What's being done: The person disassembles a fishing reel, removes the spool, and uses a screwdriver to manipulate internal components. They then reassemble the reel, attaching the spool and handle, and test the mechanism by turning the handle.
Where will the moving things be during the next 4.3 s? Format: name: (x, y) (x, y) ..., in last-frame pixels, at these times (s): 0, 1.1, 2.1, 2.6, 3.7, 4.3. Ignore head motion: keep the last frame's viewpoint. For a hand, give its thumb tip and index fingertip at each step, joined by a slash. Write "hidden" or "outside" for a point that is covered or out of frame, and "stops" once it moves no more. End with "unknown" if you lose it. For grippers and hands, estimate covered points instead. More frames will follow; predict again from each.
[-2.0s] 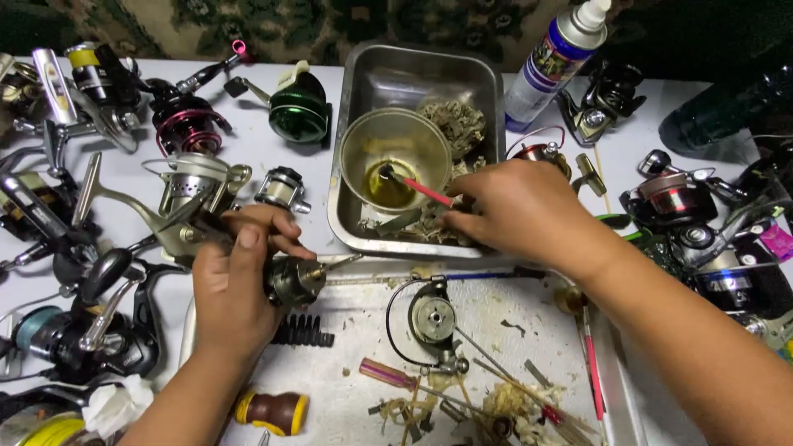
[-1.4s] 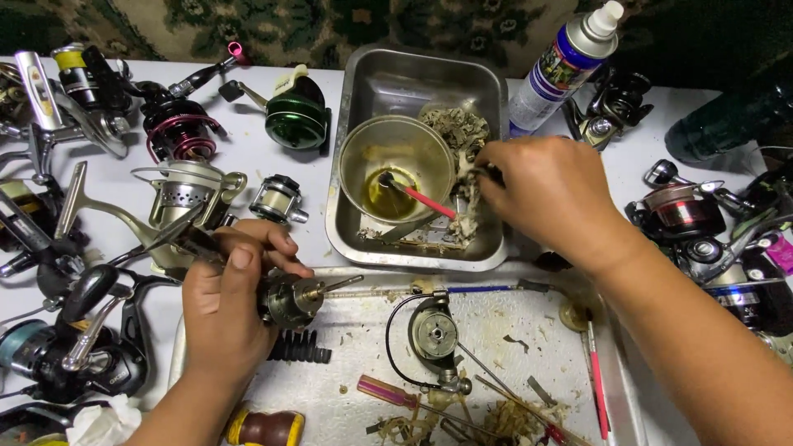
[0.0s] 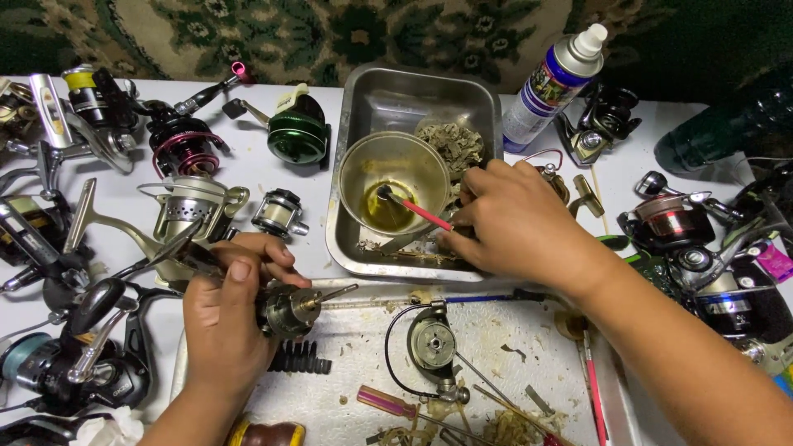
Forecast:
dark spinning reel body with shaft: (283, 310) (281, 308) (289, 312) (297, 333) (305, 329) (294, 352)
tiny thin metal piece: hidden hidden hidden (438, 255) (412, 316) (419, 314)
left hand: (244, 260)/(279, 262) (243, 259)/(274, 268) (257, 251)/(287, 262) (271, 260)/(309, 277) (284, 260)/(320, 279) (285, 281)/(320, 295)
right hand: (440, 242)/(461, 229) (449, 262)/(452, 238) (457, 230)/(457, 227) (457, 280)/(447, 260) (444, 328)/(416, 308) (438, 327)/(432, 307)

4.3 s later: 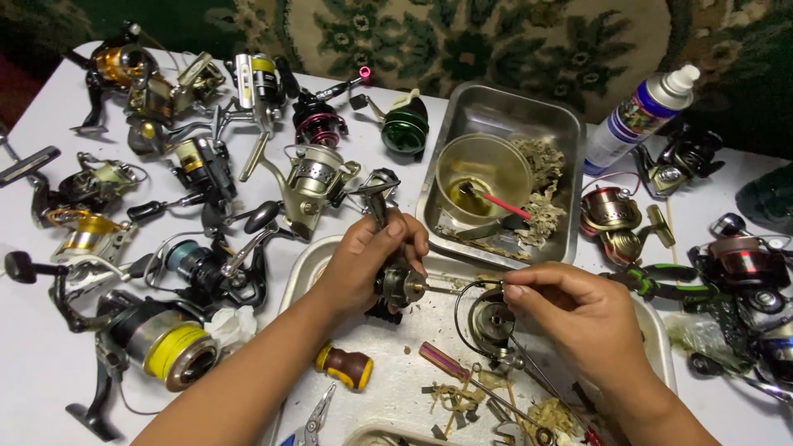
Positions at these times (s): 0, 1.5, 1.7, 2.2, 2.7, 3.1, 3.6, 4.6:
dark spinning reel body with shaft: (394, 284) (387, 276) (389, 277) (391, 275) (390, 271) (389, 271) (388, 268) (398, 269)
reel rotor with wire bail: (493, 321) (493, 321) (493, 321) (493, 321) (493, 321) (493, 321) (531, 303) (558, 300)
tiny thin metal piece: (494, 281) (518, 260) (528, 255) hidden hidden hidden hidden hidden
left hand: (400, 225)/(419, 246) (392, 217)/(400, 244) (393, 216)/(405, 245) (393, 213)/(405, 242) (393, 212)/(402, 238) (391, 210)/(401, 236) (389, 206)/(400, 236) (398, 210)/(408, 233)
right hand: (511, 294)/(507, 278) (531, 274)/(527, 262) (539, 264)/(535, 257) (541, 244)/(527, 234) (515, 401)/(497, 269) (499, 380)/(482, 300) (549, 310)/(532, 273) (624, 265)/(541, 273)

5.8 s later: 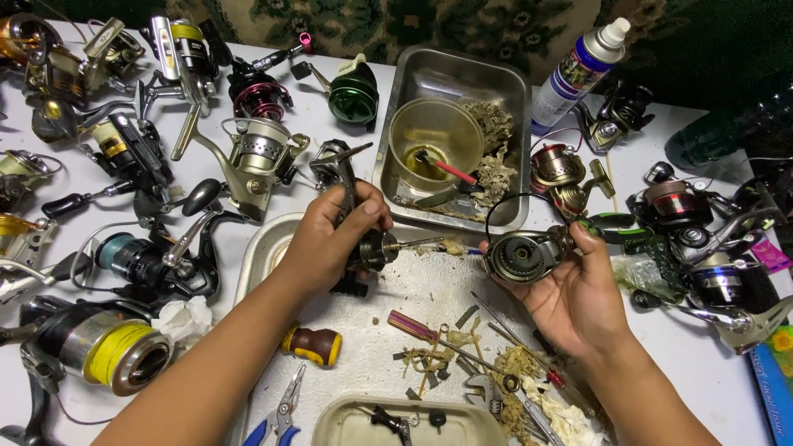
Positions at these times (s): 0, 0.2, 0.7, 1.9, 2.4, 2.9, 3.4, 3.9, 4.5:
dark spinning reel body with shaft: (369, 248) (373, 250) (378, 243) (398, 257) (402, 259) stops
left hand: (377, 197)/(379, 209) (384, 205)/(386, 211) (412, 269)/(399, 212) (420, 299)/(424, 228) (422, 301)/(426, 233) stops
right hand: (582, 219)/(515, 220) (582, 218)/(514, 221) (587, 218)/(517, 219) (599, 217)/(521, 214) stops

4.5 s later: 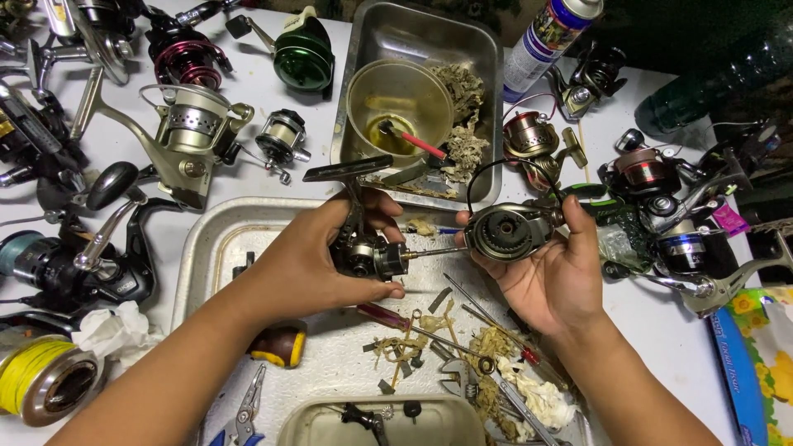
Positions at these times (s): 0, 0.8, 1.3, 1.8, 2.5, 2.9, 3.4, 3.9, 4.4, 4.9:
dark spinning reel body with shaft: (365, 254) (371, 266) (381, 285) (375, 272) (377, 279) (376, 281) (374, 280) (376, 282) (373, 276) (360, 253)
reel rotor with wire bail: (504, 230) (477, 245) (447, 252) (442, 246) (437, 242) (440, 243) (438, 244) (439, 245) (437, 240) (432, 234)
left hand: (389, 297)/(397, 216) (400, 304)/(392, 220) (400, 332)/(411, 230) (398, 315)/(402, 214) (404, 320)/(413, 223) (406, 322)/(415, 223) (405, 320)/(414, 220) (407, 324)/(418, 221) (403, 315)/(413, 217) (388, 294)/(391, 208)
right hand: (574, 194)/(495, 198) (524, 212)/(472, 217) (498, 223)/(444, 210) (498, 254)/(504, 238) (446, 245)/(460, 246) (447, 246)/(464, 247) (446, 244)/(462, 244) (442, 242)/(463, 258) (444, 245)/(456, 243) (494, 277)/(493, 270)

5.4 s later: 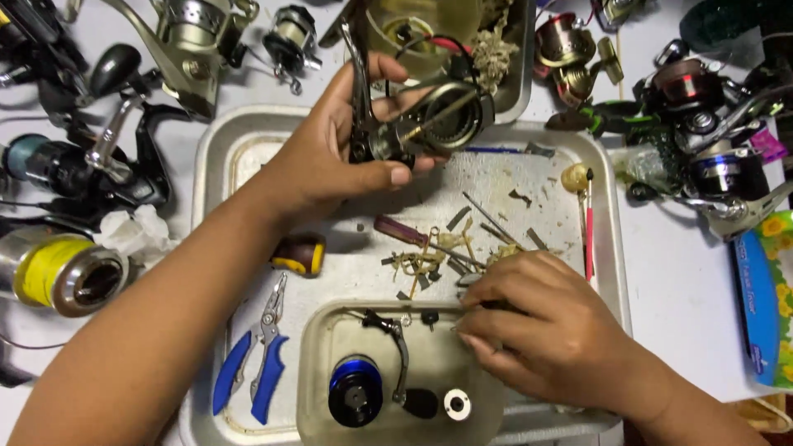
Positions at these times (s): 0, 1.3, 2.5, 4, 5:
dark spinning reel body with shaft: (378, 139) (390, 146) (386, 136) (388, 165) (395, 169)
reel rotor with wire bail: (451, 115) (462, 134) (489, 117) (464, 170) (452, 173)
left hand: (409, 179)/(402, 85) (404, 187)/(413, 95) (421, 165)/(413, 52) (425, 213)/(430, 118) (440, 234)/(436, 123)
right hand: (459, 334)/(468, 322) (515, 138)/(495, 77) (546, 131)/(546, 107) (465, 205)/(460, 136) (465, 207)/(473, 148)

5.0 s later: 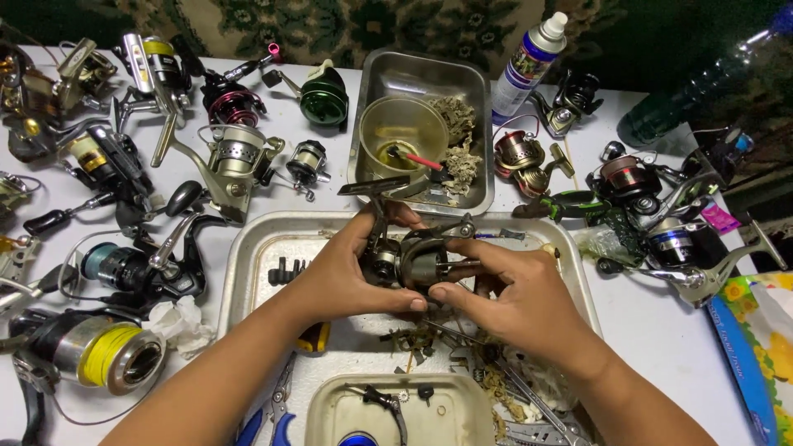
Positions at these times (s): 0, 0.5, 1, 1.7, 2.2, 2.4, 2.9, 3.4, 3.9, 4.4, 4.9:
dark spinning reel body with shaft: (384, 260) (383, 263) (380, 263) (390, 265) (393, 271) (390, 268) (331, 210) (334, 216) (347, 222) (360, 240) (366, 247)
reel rotor with wire bail: (428, 261) (422, 262) (421, 263) (434, 266) (438, 271) (436, 268) (382, 199) (384, 206) (395, 221) (407, 240) (409, 246)
small rotor nut: hidden hidden hidden hidden hidden hidden hidden hidden (477, 232) (452, 224) (427, 241)
left hand: (421, 310)/(414, 224) (418, 294)/(414, 227) (411, 288)/(410, 223) (424, 301)/(432, 256) (427, 293)/(434, 252) (422, 291)/(431, 244) (369, 218)/(344, 168) (373, 223)/(350, 173) (386, 240)/(368, 185) (397, 266)/(384, 202) (400, 269)/(392, 209)
right hand: (439, 287)/(443, 241) (436, 297)/(439, 251) (451, 282)/(448, 259) (457, 283)/(448, 278) (447, 279)/(443, 267) (448, 276)/(443, 263) (443, 292)/(442, 290) (426, 308)/(434, 315) (482, 240)/(475, 219) (450, 236)/(450, 212) (440, 254)/(436, 233)

